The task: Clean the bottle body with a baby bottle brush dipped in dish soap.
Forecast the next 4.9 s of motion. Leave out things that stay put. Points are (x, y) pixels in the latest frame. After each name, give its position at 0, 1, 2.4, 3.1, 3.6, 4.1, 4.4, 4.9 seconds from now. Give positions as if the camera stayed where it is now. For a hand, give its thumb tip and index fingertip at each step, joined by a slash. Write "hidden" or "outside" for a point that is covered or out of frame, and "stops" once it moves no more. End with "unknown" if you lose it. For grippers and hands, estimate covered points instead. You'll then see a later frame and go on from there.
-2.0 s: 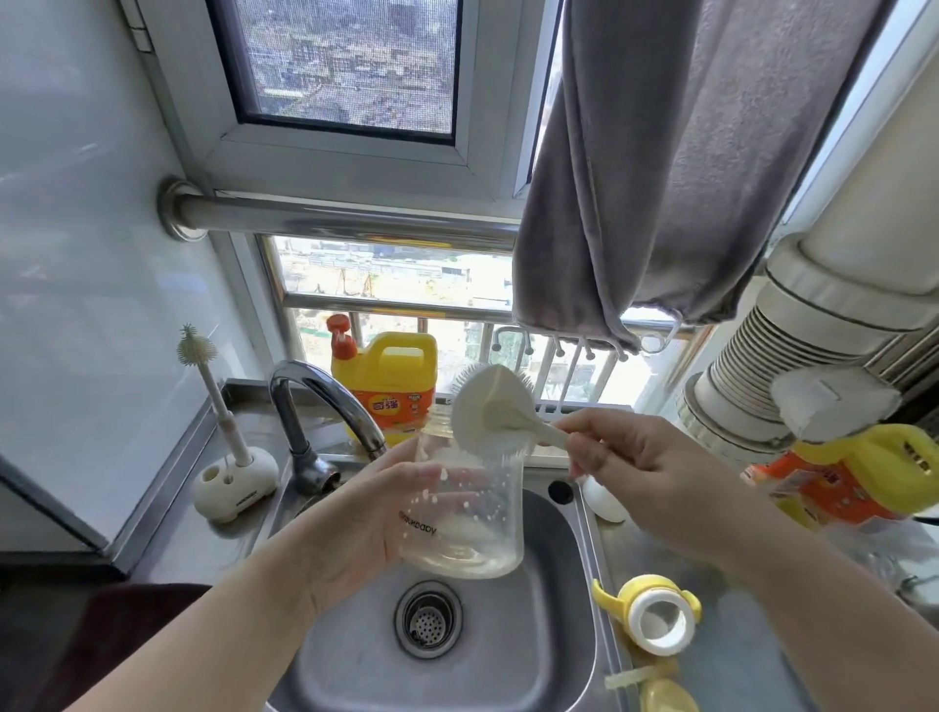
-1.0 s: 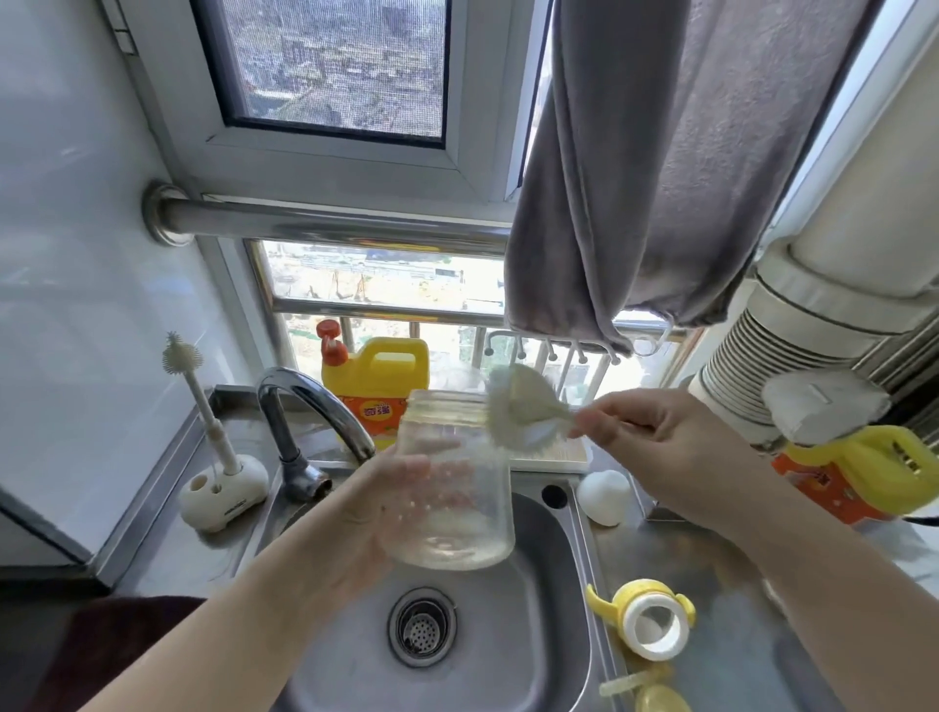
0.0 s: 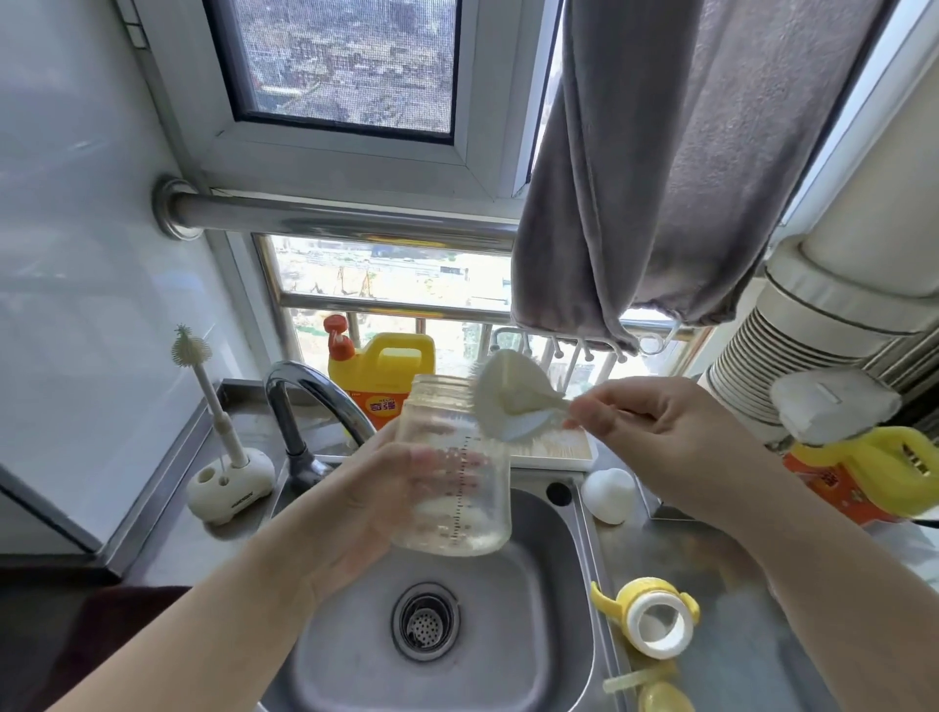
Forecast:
clear baby bottle: (453, 467) (437, 450) (436, 435) (444, 420) (429, 416) (435, 416) (452, 412) (443, 413)
large white bottle brush: (552, 404) (542, 410) (541, 488) (546, 415) (557, 443) (521, 436) (548, 405) (570, 417)
left hand: (457, 485)/(478, 429) (443, 476)/(464, 423) (443, 483)/(445, 394) (444, 486)/(438, 365) (432, 498)/(426, 347) (421, 500)/(441, 374) (431, 472)/(454, 369) (440, 499)/(431, 340)
right hand: (577, 398)/(563, 422) (562, 409)/(551, 430) (558, 480)/(542, 483) (573, 419)/(556, 447) (576, 434)/(566, 464) (539, 428)/(536, 448) (576, 409)/(557, 435) (585, 403)/(575, 434)

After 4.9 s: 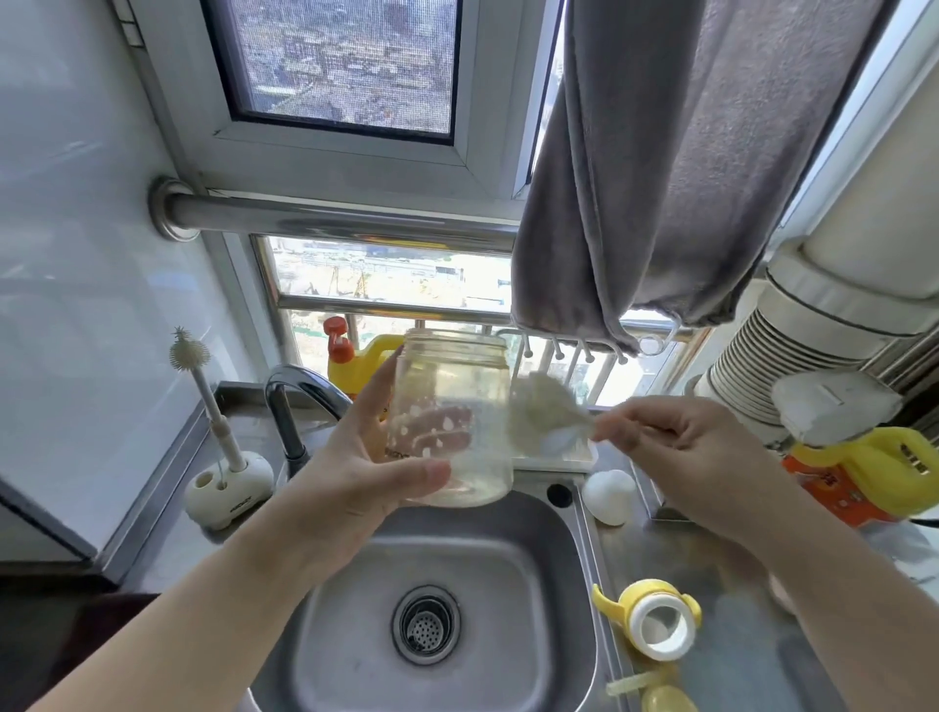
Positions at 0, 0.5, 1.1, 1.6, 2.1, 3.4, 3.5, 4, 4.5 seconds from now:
clear baby bottle: (452, 418) (453, 408) (451, 421) (422, 429) (423, 411) (434, 422) (431, 409) (428, 401) (427, 400)
large white bottle brush: (578, 421) (530, 442) (543, 397) (537, 459) (522, 425) (562, 412) (545, 398) (516, 408) (499, 446)
left hand: (452, 507)/(438, 344) (443, 504)/(456, 356) (451, 481)/(447, 375) (426, 460)/(422, 376) (399, 422)/(437, 369) (429, 487)/(439, 376) (427, 478)/(440, 368) (440, 465)/(426, 356) (428, 501)/(435, 374)
right hand: (594, 407)/(583, 438) (553, 437)/(539, 450) (564, 396)/(549, 426) (554, 453)/(553, 481) (547, 417)/(532, 444) (566, 408)/(567, 440) (565, 400)/(553, 423) (541, 411)/(527, 442) (528, 449)/(515, 462)

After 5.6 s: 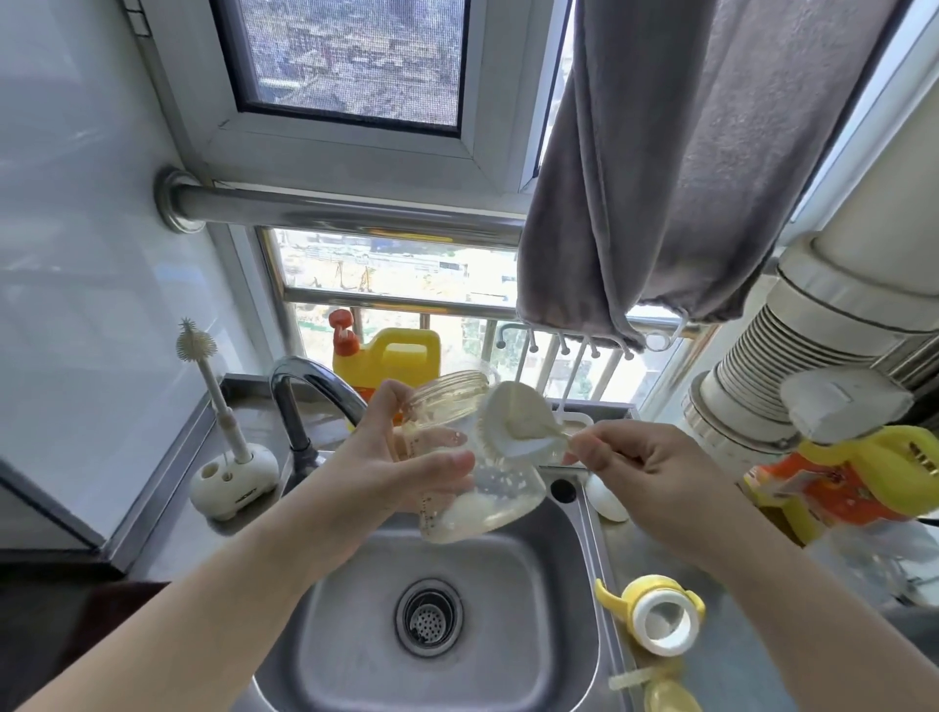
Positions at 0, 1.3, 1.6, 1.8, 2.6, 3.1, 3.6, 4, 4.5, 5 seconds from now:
clear baby bottle: (467, 457) (464, 448) (439, 449) (443, 447) (455, 466) (456, 457) (462, 453) (460, 445) (464, 455) (483, 467)
large white bottle brush: (553, 436) (535, 425) (556, 410) (511, 484) (530, 456) (569, 454) (564, 490) (559, 416) (588, 463) (576, 517)
left hand: (472, 473)/(437, 415) (480, 511)/(432, 382) (430, 464)/(424, 414) (431, 457)/(429, 417) (451, 499)/(439, 424) (452, 511)/(431, 405) (449, 508)/(434, 398) (457, 515)/(439, 395) (448, 518)/(445, 407) (466, 537)/(463, 418)
right hand: (570, 427)/(555, 456) (523, 446)/(549, 492) (571, 419)/(530, 427) (531, 485)/(534, 495) (551, 461)/(545, 470) (588, 456)/(582, 467) (578, 489)/(568, 495) (581, 425)/(565, 429) (604, 460)/(590, 466) (590, 517)/(592, 539)

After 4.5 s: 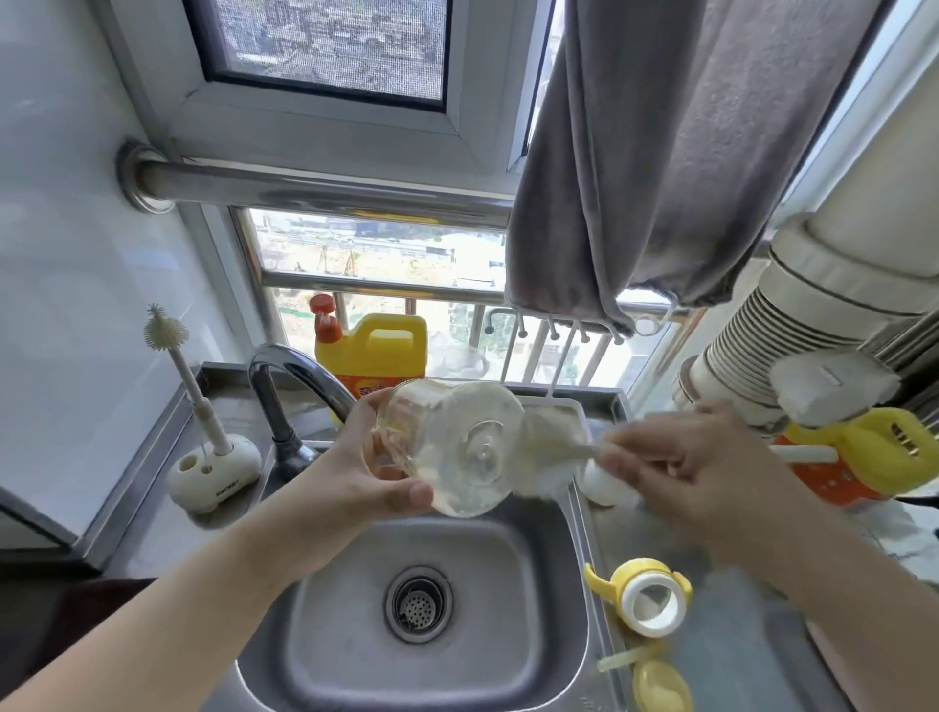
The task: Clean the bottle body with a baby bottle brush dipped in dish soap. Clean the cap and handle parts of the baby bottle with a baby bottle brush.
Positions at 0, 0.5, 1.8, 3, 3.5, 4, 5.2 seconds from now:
clear baby bottle: (452, 445) (472, 457) (618, 524) (623, 540) stops
large white bottle brush: (581, 452) (569, 507) (736, 547) (711, 494) (700, 485) (587, 446) (483, 465)
white bottle cap: (602, 482) (602, 482) (602, 482) (603, 477) (577, 475) (531, 463) (401, 473)
left hand: (436, 513)/(432, 396) (455, 533)/(451, 407) (630, 525)/(634, 523) (611, 499)/(610, 459) (590, 478)/(581, 449) (539, 447)/(536, 431) (435, 537)/(441, 435)
right hand: (598, 449)/(582, 454) (584, 508)/(586, 529) (750, 561)/(748, 577) (730, 500)/(708, 516) (715, 493)/(695, 505) (604, 445)/(588, 467) (500, 468)/(491, 505)

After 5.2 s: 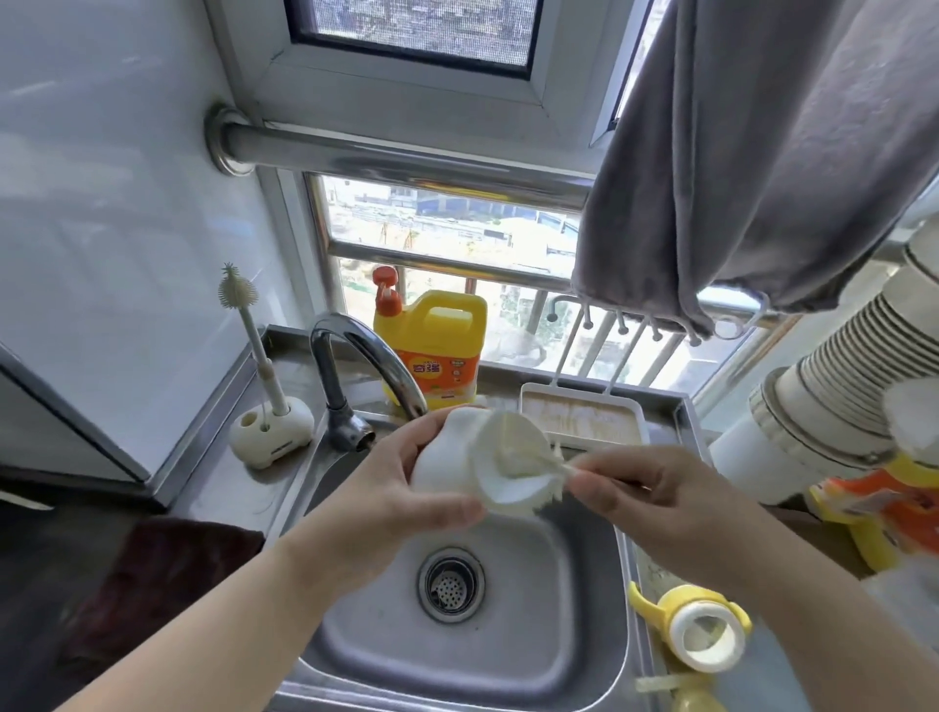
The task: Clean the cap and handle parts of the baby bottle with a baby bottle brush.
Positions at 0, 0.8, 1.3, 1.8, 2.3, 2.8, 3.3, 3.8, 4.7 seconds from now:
large white bottle brush: (547, 464) (566, 444) (553, 448) (557, 473) (571, 418) (598, 425) (588, 415) (595, 395) (578, 466)
white bottle cap: (456, 460) (462, 438) (451, 457) (465, 447) (484, 456) (484, 448) (499, 452) (503, 428) (501, 446)
left hand: (488, 534)/(500, 424) (451, 453)/(470, 394) (439, 439)/(467, 420) (462, 452)/(463, 462) (464, 452)/(465, 466) (456, 435)/(439, 453) (485, 442)/(465, 465) (478, 421)/(481, 434) (516, 439)/(501, 455)
right hand: (567, 470)/(551, 508) (589, 463)/(563, 484) (576, 472)/(547, 485) (571, 488)/(554, 510) (599, 441)/(563, 443) (623, 430)/(586, 427) (602, 413)/(579, 438) (619, 397)/(599, 422) (613, 454)/(591, 482)

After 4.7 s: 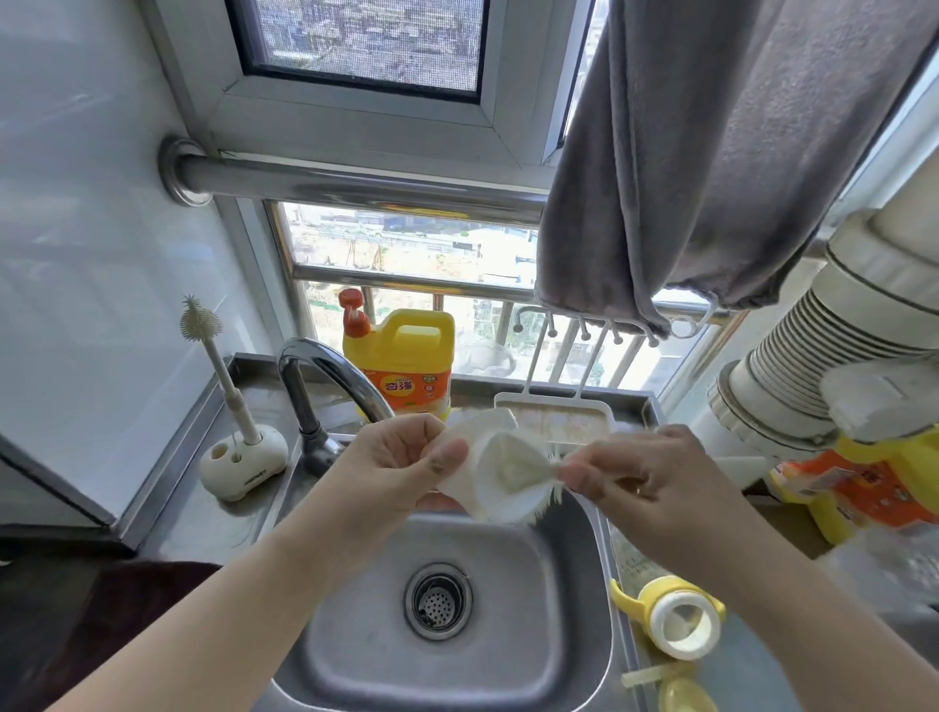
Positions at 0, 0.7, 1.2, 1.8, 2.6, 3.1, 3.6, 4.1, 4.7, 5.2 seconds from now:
large white bottle brush: (544, 471) (546, 477) (551, 453) (576, 416) (553, 456) (536, 448) (528, 473) (536, 475) (556, 397) (566, 396)
white bottle cap: (469, 458) (467, 452) (479, 468) (478, 464) (466, 458) (483, 467) (463, 430) (465, 439) (487, 446) (481, 439)
left hand: (482, 450)/(470, 467) (469, 454)/(489, 457) (464, 470)/(460, 479) (468, 471)/(474, 476) (450, 451)/(463, 458) (470, 457)/(477, 475) (474, 446)/(477, 449) (458, 444)/(481, 441) (464, 458)/(470, 466) (450, 453)/(455, 461)
right hand: (574, 457)/(559, 486) (566, 467)/(550, 495) (575, 440)/(556, 460) (591, 422)/(576, 458) (574, 443)/(569, 480) (559, 438)/(549, 467) (555, 455)/(538, 478) (564, 467)/(550, 489) (571, 390)/(561, 423) (583, 393)/(558, 409)

